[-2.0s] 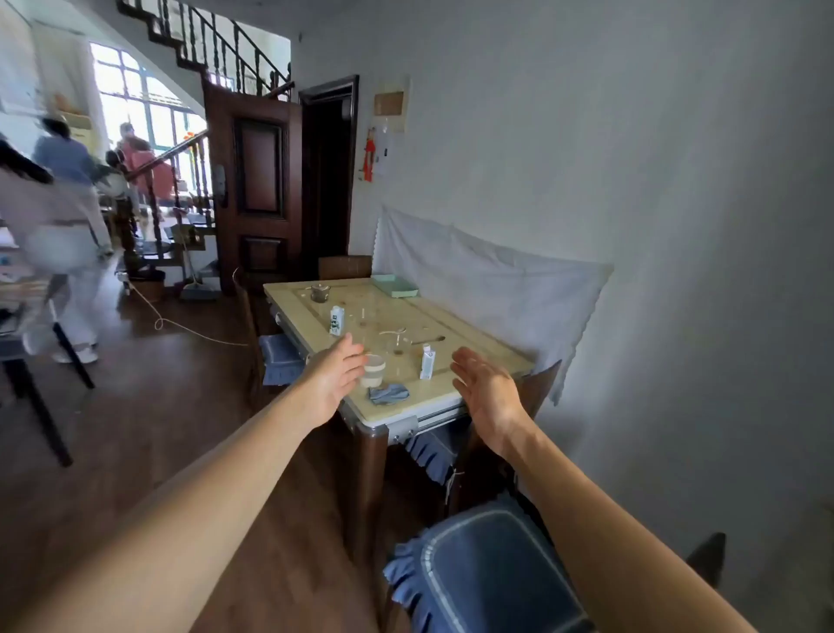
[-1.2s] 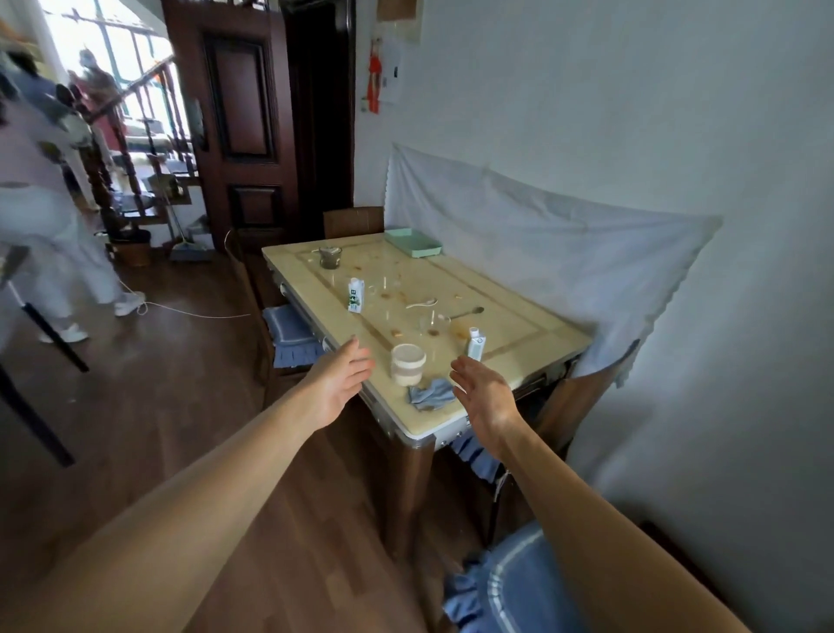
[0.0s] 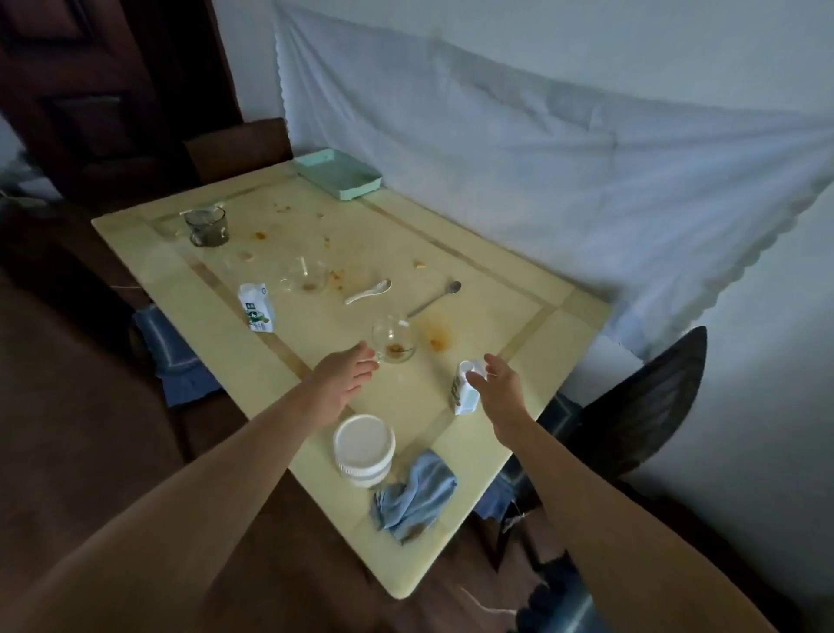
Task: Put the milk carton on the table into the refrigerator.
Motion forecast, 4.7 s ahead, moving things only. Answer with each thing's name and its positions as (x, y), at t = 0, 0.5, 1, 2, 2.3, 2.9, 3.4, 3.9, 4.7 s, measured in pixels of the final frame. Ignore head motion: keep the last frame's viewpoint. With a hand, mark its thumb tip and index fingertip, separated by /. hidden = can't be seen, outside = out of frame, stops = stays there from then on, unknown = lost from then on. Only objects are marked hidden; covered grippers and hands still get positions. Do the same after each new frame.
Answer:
white and green milk carton: (467, 388) (461, 384) (390, 287) (282, 315) (268, 311) (175, 367) outside hidden hidden
white and green milk carton: (257, 308) (257, 308) (257, 308) (260, 309) (244, 313) (148, 384) outside hidden hidden
left hand: (368, 342)/(377, 355) (385, 327)/(394, 339) (307, 259)/(312, 256) (250, 302)/(269, 281) (238, 305)/(253, 281) (149, 364)/(145, 330) outside unknown
right hand: (467, 374)/(483, 357) (458, 374)/(470, 354) (386, 274)/(400, 255) (275, 313)/(279, 297) (253, 307)/(265, 294) (176, 370)/(170, 342) outside unknown

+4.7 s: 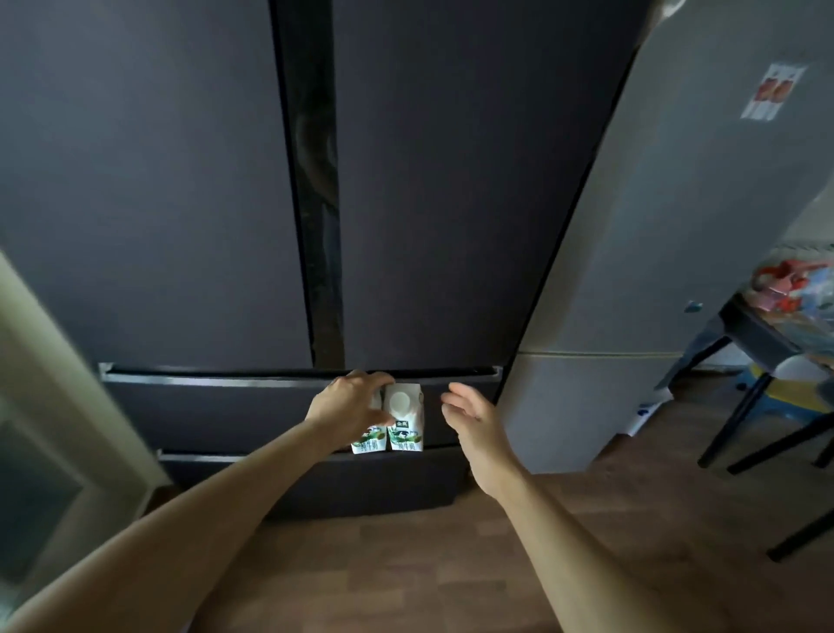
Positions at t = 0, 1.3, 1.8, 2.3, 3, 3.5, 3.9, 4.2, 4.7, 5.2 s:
white and green milk carton: (405, 418) (276, 399) (262, 388) (287, 395) (345, 423) (383, 418) (413, 393) (435, 368) (471, 305) (424, 205)
white and green milk carton: (371, 428) (249, 416) (235, 403) (259, 403) (313, 417) (350, 414) (379, 393) (402, 370) (437, 312) (394, 214)
dark refrigerator door: (456, 183) (461, 231) (476, 234) (496, 214) (646, 212) (738, 196) (768, 196) (793, 201) (725, 180) (725, 180)
left hand: (395, 418)/(393, 375) (265, 396)/(265, 368) (249, 387)/(258, 358) (275, 392)/(289, 363) (335, 417)/(353, 381) (374, 409)/(393, 366) (402, 384)/(421, 339) (424, 360)/(440, 320) (465, 299)/(481, 266) (412, 199)/(421, 173)
right hand: (443, 408)/(445, 385) (361, 327)/(355, 355) (359, 378)/(372, 393) (333, 365)/(395, 357) (496, 434)/(557, 427) (485, 392)/(514, 344) (607, 404)/(636, 377) (650, 404)/(677, 381) (465, 298)/(496, 251) (420, 199)/(431, 170)

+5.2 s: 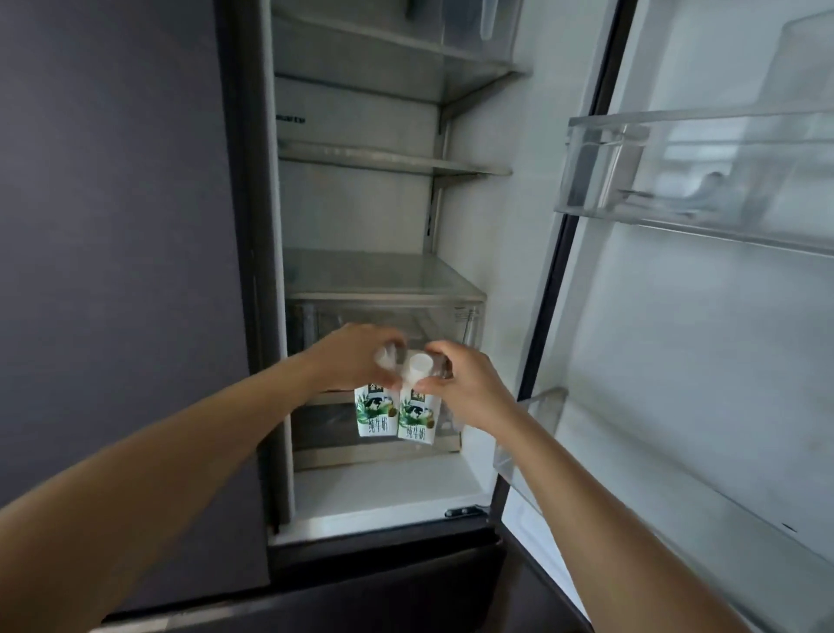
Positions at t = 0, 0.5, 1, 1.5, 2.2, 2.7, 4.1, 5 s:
white and green milk carton: (420, 398) (429, 280) (411, 254) (396, 253) stops
white and green milk carton: (378, 395) (365, 280) (368, 250) stops
dark refrigerator door: (704, 320) (704, 320) (704, 320) (704, 320) (704, 320) (704, 320) (686, 334) (547, 337)
left hand: (401, 384)/(408, 350) (369, 265)/(376, 241) (377, 232)/(378, 212) (374, 234)/(374, 210) (420, 268)/(418, 224) (613, 476)/(628, 421) outside outside/(313, 545)
right hand: (412, 385)/(419, 347) (432, 265)/(440, 243) (419, 238)/(416, 221) (408, 229)/(395, 223) (452, 258)/(455, 228) (694, 428)/(707, 383) outside (473, 615)/(551, 562)

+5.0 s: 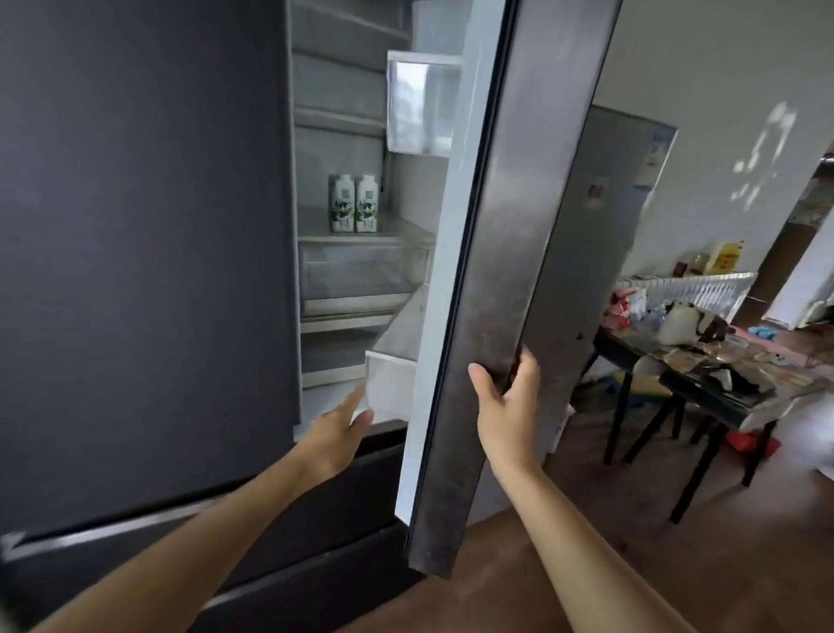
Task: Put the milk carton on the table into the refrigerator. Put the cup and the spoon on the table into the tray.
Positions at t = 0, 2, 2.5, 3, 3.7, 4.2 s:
left hand: (373, 410)/(367, 374) outside outside outside outside outside
right hand: (474, 366)/(509, 342) outside outside outside outside unknown

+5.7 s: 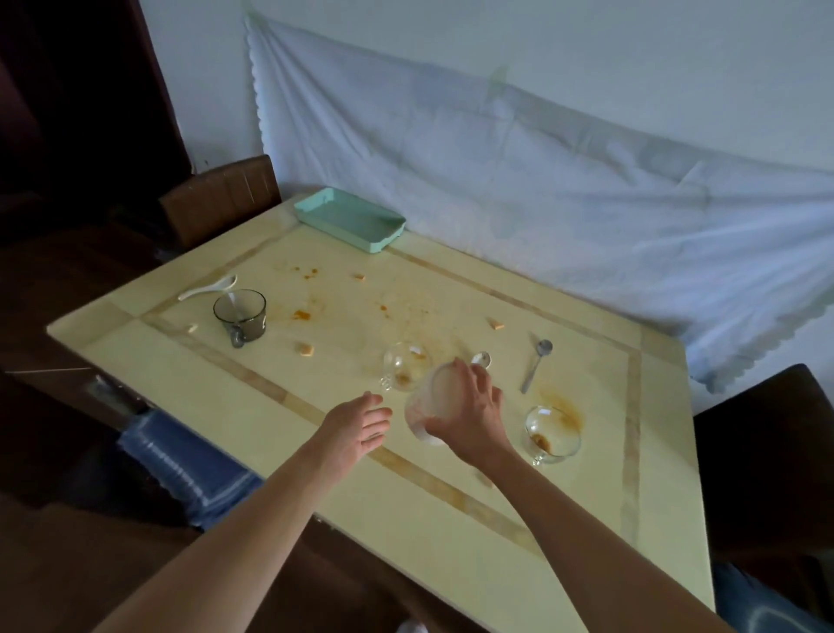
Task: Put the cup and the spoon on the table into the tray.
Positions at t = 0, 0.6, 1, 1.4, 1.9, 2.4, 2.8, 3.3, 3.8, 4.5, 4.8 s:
white lidded jar: (435, 402) (433, 304) (428, 282) (413, 257) (414, 240) (415, 235) stops
left hand: (372, 396)/(385, 402) (386, 286)/(393, 297) (378, 265)/(386, 277) (368, 235)/(374, 248) (370, 234)/(374, 243) (374, 237)/(378, 245) (371, 231)/(376, 241) (378, 242)/(385, 255) (360, 307)/(366, 320) (347, 346)/(355, 357) (341, 347)/(347, 353)
right hand: (424, 418)/(453, 360) (425, 305)/(451, 265) (418, 279)/(443, 249) (400, 251)/(424, 230) (401, 236)/(420, 219) (402, 234)/(422, 218) (404, 231)/(425, 212) (424, 252)/(449, 241) (418, 322)/(441, 307) (397, 363)/(415, 352) (453, 362)/(455, 363)

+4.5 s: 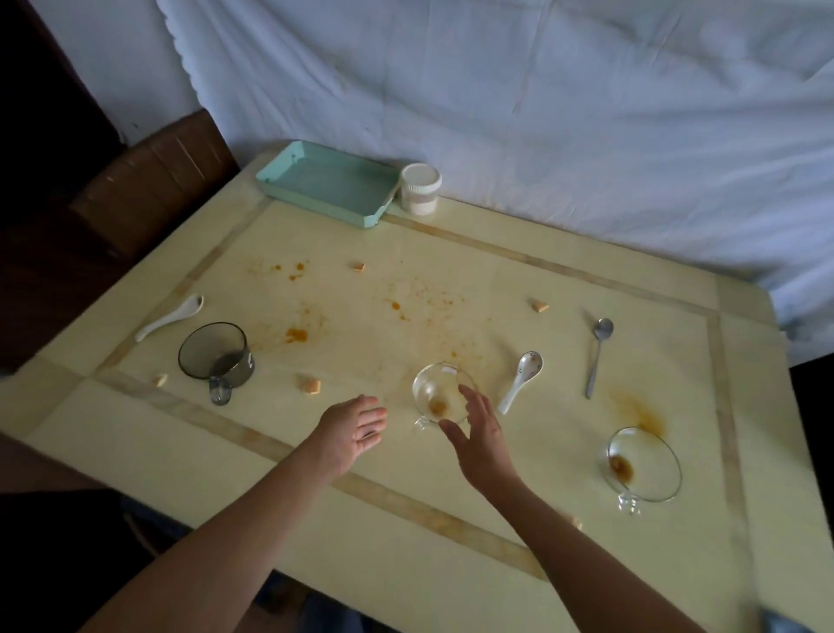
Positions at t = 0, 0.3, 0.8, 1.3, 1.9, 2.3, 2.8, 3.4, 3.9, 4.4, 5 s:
white ceramic spoon: (523, 378) (523, 378) (524, 369) (448, 404) stops
long metal spoon: (597, 354) (597, 354) (597, 354) (597, 354) (597, 354) (597, 348) (554, 358) (640, 474) (627, 479) (627, 479) hidden
left hand: (365, 397)/(378, 403) (358, 397)/(366, 397) (387, 410)/(393, 409) (400, 407)/(403, 407) (402, 406)/(404, 405) (392, 404)/(396, 401) (394, 398)/(398, 395) (403, 425)/(403, 421) (391, 425)/(394, 422) (320, 381)/(334, 376) (121, 318)/(131, 322)
right hand: (439, 419)/(457, 390) (507, 393)/(509, 390) (507, 397)/(513, 400) (463, 437)/(469, 443) (566, 377)/(572, 381) (594, 382)/(592, 381) (552, 398)/(548, 395) (612, 512)/(614, 510) (613, 499)/(601, 511) (442, 408)/(431, 413) (305, 335)/(292, 343)

